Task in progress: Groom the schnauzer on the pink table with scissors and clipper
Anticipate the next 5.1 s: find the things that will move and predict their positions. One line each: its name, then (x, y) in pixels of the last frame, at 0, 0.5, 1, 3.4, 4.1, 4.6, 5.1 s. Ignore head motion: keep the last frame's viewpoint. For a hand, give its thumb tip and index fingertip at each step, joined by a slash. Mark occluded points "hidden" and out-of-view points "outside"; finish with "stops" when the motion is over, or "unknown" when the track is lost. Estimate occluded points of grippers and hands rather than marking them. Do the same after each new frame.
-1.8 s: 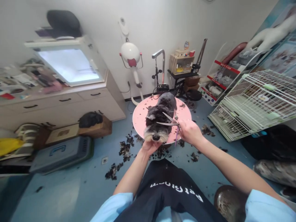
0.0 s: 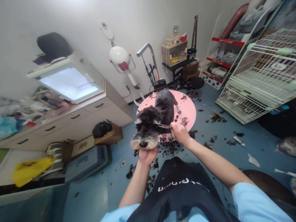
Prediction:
silver grooming scissors: (166, 126) (164, 124) (165, 123) hidden (182, 131) (185, 98) (179, 119)
purple grooming comb: hidden hidden hidden hidden (161, 111) (164, 107) (177, 121)
left hand: (143, 145)/(147, 141) (144, 145)/(147, 143) (147, 146)/(149, 144) (156, 138)/(156, 135) (160, 138)/(159, 134) (155, 140)/(156, 134) (152, 142)/(156, 133)

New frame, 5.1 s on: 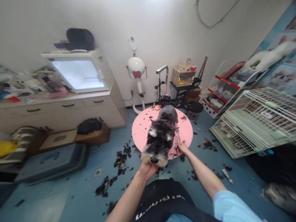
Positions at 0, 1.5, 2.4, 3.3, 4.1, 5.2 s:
silver grooming scissors: (179, 139) (182, 135) (180, 134) (181, 135) (178, 129) (166, 125)
grey and black schnauzer: (161, 134) (162, 137) (161, 138) (160, 138) (161, 139) (158, 140)
left hand: (150, 158)/(154, 149) (158, 160)/(157, 150) (157, 163)/(155, 152) (156, 165)/(155, 152) (159, 158)/(158, 153) (154, 153)/(159, 149)
right hand: (171, 145)/(174, 147) (195, 150)/(189, 149) (195, 148)/(191, 145) (191, 151)/(185, 148) (197, 141)/(192, 139) (189, 130)/(184, 129)

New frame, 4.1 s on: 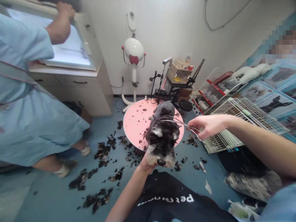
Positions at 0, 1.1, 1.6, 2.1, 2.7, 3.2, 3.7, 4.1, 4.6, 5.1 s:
silver grooming scissors: (183, 124) (173, 119) (182, 125) (172, 149) (166, 136) (162, 134) (161, 134) (168, 133) (172, 133) (183, 148)
grey and black schnauzer: (163, 133) (160, 134) (161, 130) (162, 127) (162, 128) (162, 126) (162, 126) (164, 127) (165, 128) (166, 129)
left hand: (160, 151)/(159, 146) (156, 146)/(159, 142) unknown
right hand: (202, 137)/(196, 135) (199, 126)/(195, 124) (180, 140)/(178, 135) (166, 164)/(168, 157) (168, 151)/(166, 144) (165, 146)/(162, 141) (165, 145)/(162, 140) (173, 141)/(169, 136) (187, 135)/(182, 136) (199, 166)/(195, 166)

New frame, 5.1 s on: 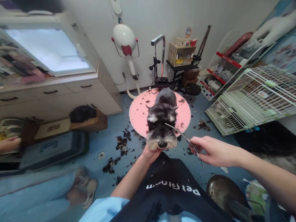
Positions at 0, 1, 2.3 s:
silver grooming scissors: (182, 135) (180, 131) (183, 127)
right hand: (199, 152)/(194, 152) (203, 146)/(195, 144) (203, 141)/(194, 136)

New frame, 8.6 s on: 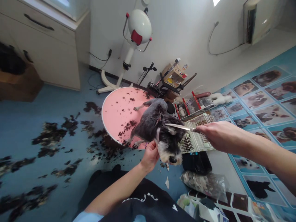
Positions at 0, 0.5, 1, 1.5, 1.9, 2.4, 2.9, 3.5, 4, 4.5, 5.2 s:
silver grooming scissors: (185, 128) (186, 126) (183, 128) (183, 130) (179, 132) (179, 131) (174, 134) (176, 135) (175, 135) (182, 134) (176, 129)
left hand: (164, 145)/(163, 143) (160, 146)/(160, 144) (152, 151)/(150, 146) (157, 152)/(152, 143) (158, 152)/(153, 145) (155, 150)/(152, 145) (150, 148)/(148, 139) (145, 147)/(145, 138) (149, 153)/(147, 140) (148, 152)/(144, 149) (146, 153)/(145, 150)
right hand: (210, 137)/(200, 136) (206, 135)/(200, 137) (199, 145)/(196, 144) (198, 146)/(195, 145) (197, 146)/(192, 143) (187, 147)/(184, 142) (182, 150)/(178, 145) (181, 155)/(178, 151) (178, 155)/(174, 152) (193, 152)/(190, 150) (183, 143)/(179, 141)

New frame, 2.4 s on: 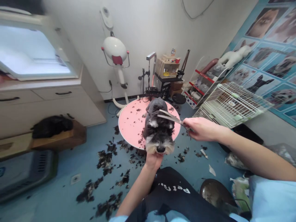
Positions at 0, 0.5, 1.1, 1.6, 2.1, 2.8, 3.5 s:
silver grooming scissors: (176, 120) (173, 124) (174, 125) (174, 126) (177, 122) (174, 119) (162, 133)
left hand: (156, 146)/(156, 142) (151, 146)/(151, 139) (148, 147)/(149, 139) (150, 150)/(149, 139) (152, 150)/(151, 148) (151, 151)/(152, 148) (143, 147)/(144, 141)
right hand: (189, 131)/(185, 129) (186, 136)/(182, 133) (185, 141)/(181, 139) (184, 143)/(179, 140) (194, 135)/(191, 134) (187, 129)/(181, 129) (162, 146)/(161, 142)

